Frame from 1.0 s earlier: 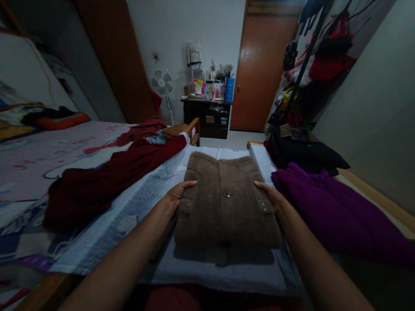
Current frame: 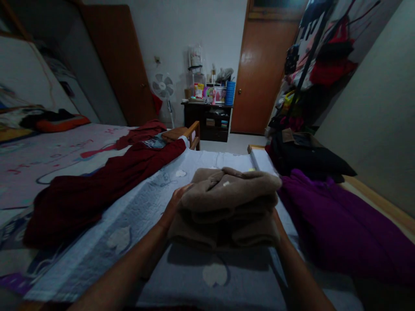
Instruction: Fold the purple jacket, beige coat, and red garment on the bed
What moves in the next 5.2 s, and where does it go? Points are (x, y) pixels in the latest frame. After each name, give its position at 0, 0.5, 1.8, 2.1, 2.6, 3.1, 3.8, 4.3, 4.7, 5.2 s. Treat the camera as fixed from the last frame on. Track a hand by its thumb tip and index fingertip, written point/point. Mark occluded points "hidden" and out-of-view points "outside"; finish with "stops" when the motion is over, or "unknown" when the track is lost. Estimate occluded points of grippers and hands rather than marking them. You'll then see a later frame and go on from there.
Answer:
beige fleece coat: (227, 206) (228, 212) (228, 214) (229, 212) (227, 213) (225, 214) (228, 213) (229, 211) (229, 207) (229, 207)
left hand: (191, 197)/(190, 187) (185, 212)/(189, 206) (195, 251)/(190, 240) (204, 273)/(205, 271) (213, 270)/(229, 243) (216, 254)/(226, 234) (220, 254)/(228, 242) (220, 257)/(226, 250) (214, 242)/(223, 222) (214, 234)/(217, 227)

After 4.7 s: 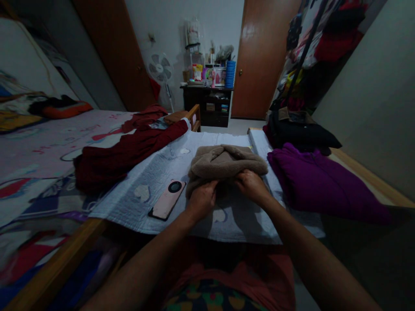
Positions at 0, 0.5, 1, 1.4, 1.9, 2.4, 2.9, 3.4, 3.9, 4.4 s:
beige fleece coat: (226, 169) (226, 171) (225, 174) (226, 177) stops
left hand: (214, 193)/(221, 180) (214, 190)/(217, 187) (220, 186)/(219, 187) (224, 214)/(228, 201) (230, 214)/(234, 211) (216, 196)/(217, 187) (215, 188)/(216, 187) (207, 200)/(212, 193) (224, 176)/(220, 164) (224, 180)/(220, 167)
right hand: (236, 181)/(234, 180) (234, 188)/(232, 188) (226, 208)/(224, 210) (243, 213)/(236, 214) (247, 198)/(241, 191) (245, 196)/(240, 188) (244, 190)/(241, 191) (245, 198)/(241, 197) (231, 175)/(232, 163) (230, 180)/(233, 166)

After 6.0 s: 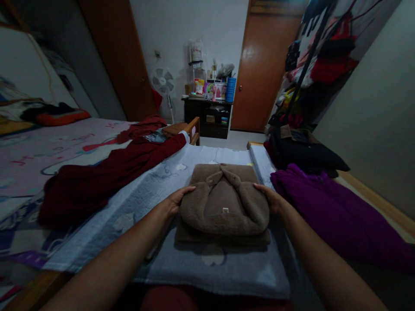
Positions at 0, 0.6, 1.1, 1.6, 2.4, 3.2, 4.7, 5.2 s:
beige fleece coat: (224, 203) (223, 203) (222, 199) (223, 197) (222, 212) (223, 211) (224, 205) (219, 204)
left hand: (197, 190)/(201, 192) (189, 190)/(198, 193) (190, 189)/(198, 191) (192, 169)/(199, 177) (187, 229)/(183, 221) (199, 213)/(204, 214) (194, 196)/(197, 192) (201, 168)/(204, 172)

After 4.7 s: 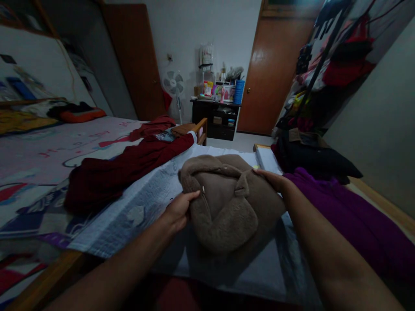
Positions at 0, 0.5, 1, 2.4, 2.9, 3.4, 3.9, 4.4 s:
beige fleece coat: (230, 204) (225, 202) (224, 214) stops
left hand: (201, 193)/(204, 189) (209, 166)/(211, 171) (215, 169)/(214, 166) unknown
right hand: (253, 171)/(250, 180) (266, 202)/(256, 203) (250, 229)/(249, 236) (223, 205)/(224, 192) (222, 206)/(223, 192) (231, 196)/(231, 182) (232, 191)/(234, 180) (232, 192)/(234, 182)

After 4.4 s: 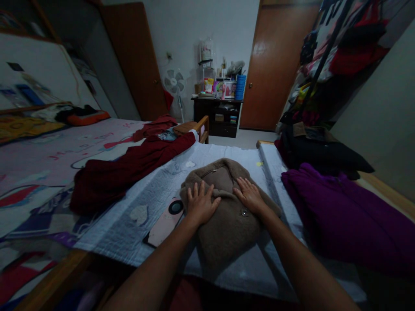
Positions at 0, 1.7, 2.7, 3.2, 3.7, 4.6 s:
left hand: (220, 198)/(212, 185) (210, 199)/(195, 182) (205, 208)/(189, 188) (200, 212)/(201, 204) (201, 207)/(202, 204) (194, 197)/(202, 196)
right hand: (234, 190)/(237, 180) (227, 183)/(229, 172) (240, 185)/(241, 174) (249, 181)/(249, 182) (249, 179)/(246, 183) (245, 180)/(244, 187)

